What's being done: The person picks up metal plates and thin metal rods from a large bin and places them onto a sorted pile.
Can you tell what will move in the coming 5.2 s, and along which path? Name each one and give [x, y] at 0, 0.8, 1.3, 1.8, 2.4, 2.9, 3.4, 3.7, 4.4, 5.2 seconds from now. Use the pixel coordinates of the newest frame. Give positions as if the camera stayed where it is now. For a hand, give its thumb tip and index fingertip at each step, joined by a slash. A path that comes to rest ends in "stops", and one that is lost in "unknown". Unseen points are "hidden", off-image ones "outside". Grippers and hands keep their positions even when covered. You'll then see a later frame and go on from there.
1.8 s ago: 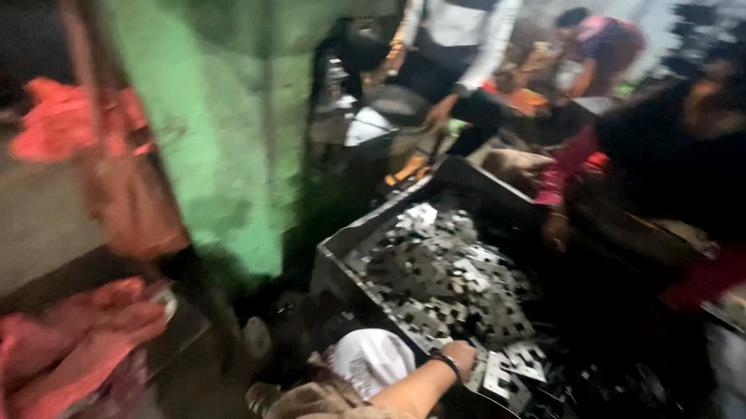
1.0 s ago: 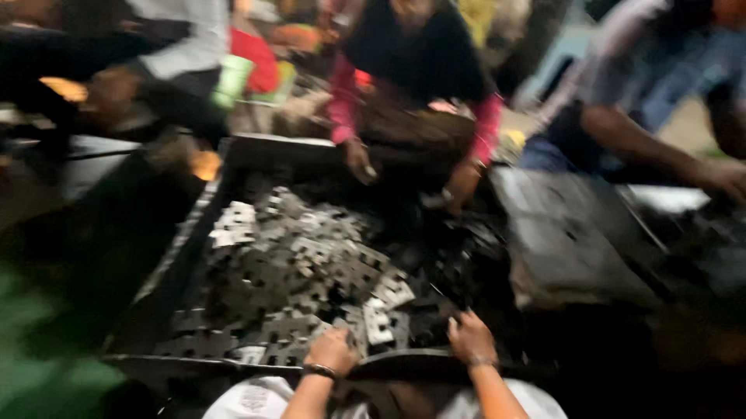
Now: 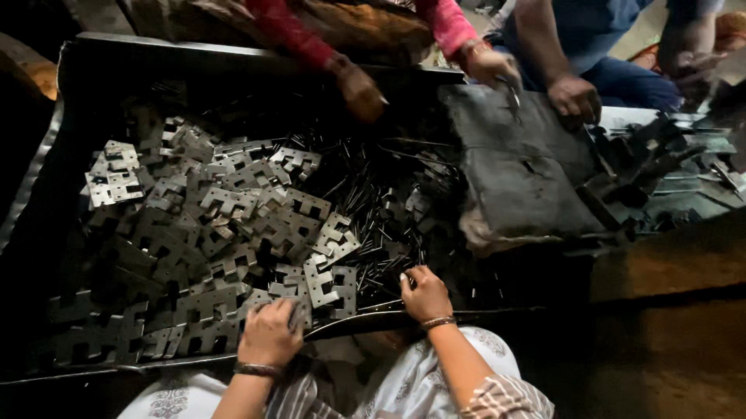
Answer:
hooked metal rod: hidden hidden hidden hidden hidden hidden [116, 402] [97, 353] [311, 283] [402, 203]
notched metal hinge plate: [296, 317] [305, 320] [307, 326] [311, 316] hidden hidden hidden hidden hidden [336, 316]
left hand: [304, 314]/[295, 304] [311, 320]/[304, 314] [307, 332]/[303, 323] [314, 327]/[307, 319] [324, 314]/[322, 298] [325, 312]/[324, 297] [352, 304]/[351, 292] [346, 308]/[346, 295] [343, 316]/[340, 307] [341, 314]/[333, 300]
right hand: [404, 275]/[406, 271] [393, 280]/[396, 275] [393, 283]/[396, 280] [400, 277]/[407, 273] [178, 358]/[131, 373] [174, 373]/[162, 373] [154, 366]/[136, 365] [119, 289]/[121, 290] [303, 291]/[298, 269] [407, 196]/[396, 188]

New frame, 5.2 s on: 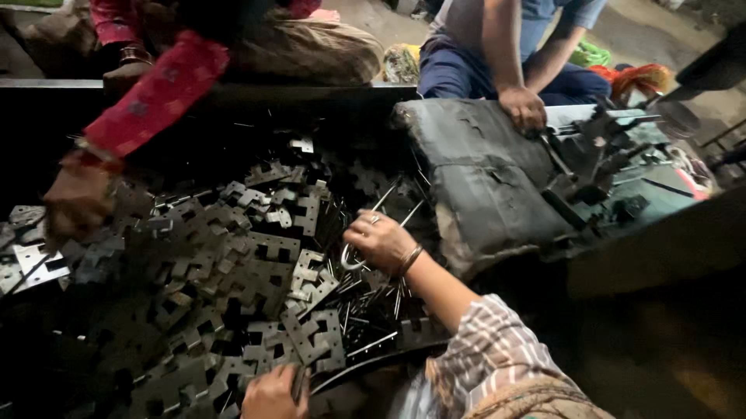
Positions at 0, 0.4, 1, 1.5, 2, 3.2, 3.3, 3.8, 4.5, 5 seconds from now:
hooked metal rod: [354, 251] [387, 212] [392, 269] [389, 253] [384, 267] [424, 254] [409, 255] [310, 275] [389, 216] [402, 232]
right hand: [359, 242]/[346, 236] [390, 212]/[388, 196] [389, 271]/[390, 259] [386, 258]/[386, 242] [381, 263]/[388, 243] [419, 259]/[428, 255] [415, 247]/[424, 243] [322, 273]/[337, 241] [387, 235]/[397, 230] [407, 252]/[421, 243]

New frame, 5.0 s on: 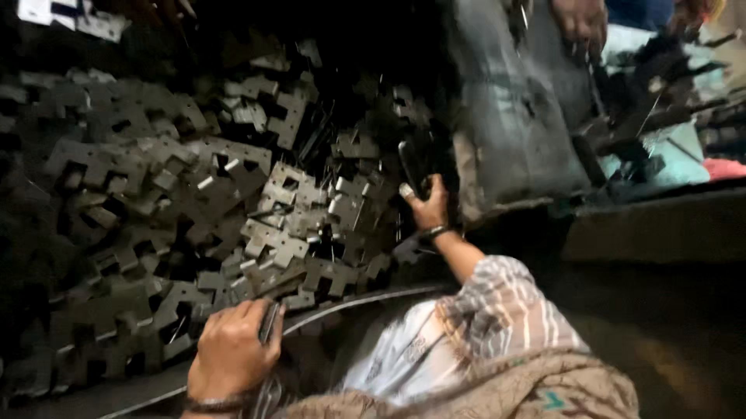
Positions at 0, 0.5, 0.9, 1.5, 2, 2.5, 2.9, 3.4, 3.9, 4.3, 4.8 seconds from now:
hooked metal rod: [409, 165] [425, 185] [335, 150] [410, 183] [345, 104] [400, 162] [305, 162] [70, 250] outside stops
notched metal hinge plate: [269, 321] [270, 323] [270, 326] [277, 324] [265, 320] [274, 323] [277, 310] [281, 320] [168, 381] outside [366, 257]
left hand: [281, 315]/[267, 308] [284, 314]/[271, 307] [283, 313]/[269, 308] [289, 319]/[277, 314] [281, 312]/[266, 311] [285, 317]/[273, 314] [288, 318]/[276, 303] [291, 311]/[275, 306] [213, 340]/[216, 324] [8, 374]/[19, 355] [282, 225]/[283, 212]
right hand: [408, 190]/[426, 181] [403, 208]/[420, 196] [329, 176]/[345, 144] [397, 206]/[411, 202] [291, 168]/[310, 124] [381, 197]/[390, 186] [283, 206]/[284, 173] [127, 284]/[14, 250] [270, 293]/[254, 256] [273, 295]/[269, 275] [371, 265]/[373, 247]

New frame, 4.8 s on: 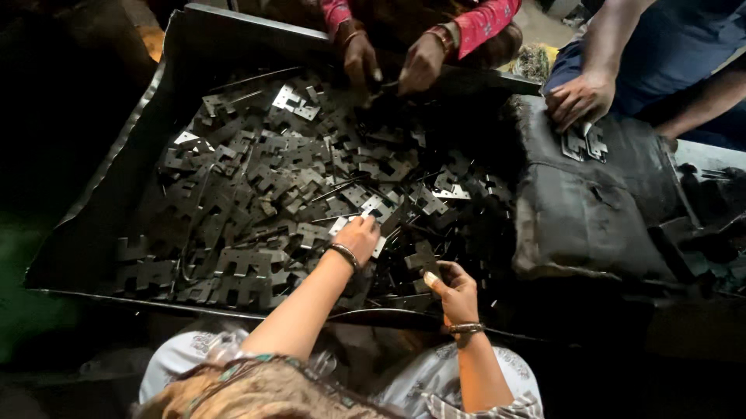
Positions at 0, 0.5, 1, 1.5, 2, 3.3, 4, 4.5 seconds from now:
notched metal hinge plate: [422, 261] [431, 250] [437, 248] [383, 275] [487, 221] [565, 205] [565, 205] hidden
notched metal hinge plate: hidden hidden hidden hidden hidden [330, 258] [362, 268] [416, 256]
thin metal pin: hidden hidden [359, 221] [376, 266] hidden [559, 208] [559, 208] hidden
left hand: [369, 236]/[372, 227] [368, 231]/[374, 229] [354, 219]/[362, 217] [371, 247]/[391, 254] [273, 267]/[270, 266] [273, 291]/[271, 248] [284, 270]/[270, 239] [295, 260]/[291, 236]
right hand: [427, 276]/[432, 264] [436, 267]/[440, 253] [439, 264]/[443, 248] [396, 286]/[393, 255] [501, 233]/[508, 206] [352, 268]/[334, 254] [371, 284]/[364, 266] [415, 265]/[414, 256]

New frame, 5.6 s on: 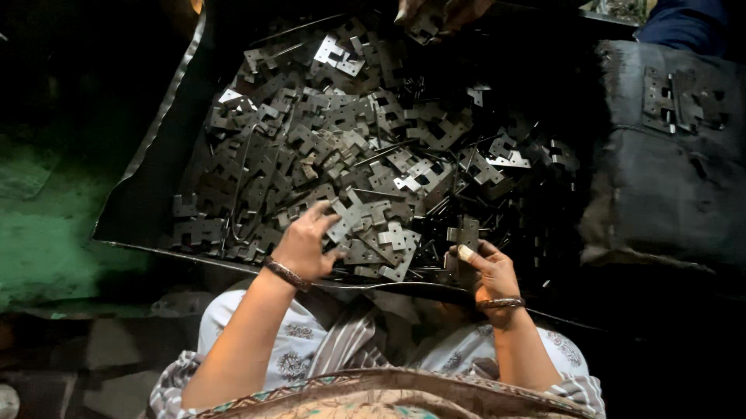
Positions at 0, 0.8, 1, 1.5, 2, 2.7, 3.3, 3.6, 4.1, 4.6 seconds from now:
notched metal hinge plate: [465, 242] [427, 236] [384, 240] [498, 219] [683, 173] [672, 185] [672, 185] [672, 185] [672, 185] hidden
notched metal hinge plate: [347, 218] [319, 239] [356, 260] [494, 223] [683, 175] [670, 189] [670, 189] [670, 189] [670, 189] hidden
notched metal hinge plate: hidden hidden hidden hidden [292, 223] [270, 220] [260, 225] [247, 233] [371, 253] [399, 235]
left hand: [332, 242]/[336, 215] [305, 200]/[343, 195] [329, 216]/[374, 217] [343, 265]/[330, 238] [307, 249]/[306, 243] [299, 212]/[301, 192] [273, 210]/[278, 204] [269, 215]/[271, 207] [371, 228]/[392, 226] [368, 249]/[360, 237]
right hand: [464, 249]/[463, 240] [439, 250]/[440, 229] [407, 262]/[410, 235] [522, 240]/[514, 218] [697, 196]/[709, 185] [400, 208]/[391, 194] [369, 274]/[353, 249] [388, 266]/[376, 253] [412, 229]/[387, 205] [435, 244]/[426, 210]

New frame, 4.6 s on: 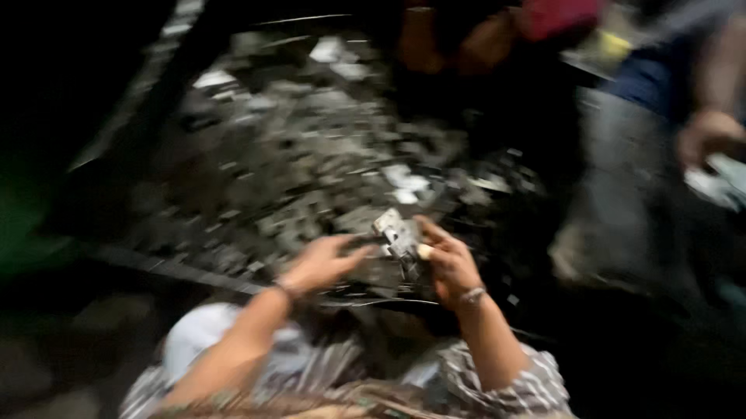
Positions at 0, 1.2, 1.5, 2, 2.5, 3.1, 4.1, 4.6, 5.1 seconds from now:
notched metal hinge plate: [400, 239] [644, 228] [644, 228] [644, 228] hidden hidden hidden hidden hidden
notched metal hinge plate: hidden [321, 201] [294, 193] [484, 249] [491, 239] [558, 212] [642, 222] [642, 222] hidden
notched metal hinge plate: hidden hidden hidden hidden hidden hidden [349, 182] [451, 256] [504, 248]
left hand: [358, 251]/[346, 238] [301, 200]/[298, 190] [280, 167]/[291, 153] [409, 259]/[407, 258] [369, 201]/[387, 200] [335, 244]/[333, 234] [346, 200]/[332, 150] [353, 232]/[368, 217] [328, 262]/[342, 257]
right hand: [428, 251]/[419, 217] [406, 261]/[389, 235] [413, 263]/[397, 239] [498, 258]/[503, 246] [477, 254]/[485, 225] [558, 238]/[566, 214] [378, 283]/[380, 259] [465, 278]/[464, 237] [504, 270]/[493, 228]

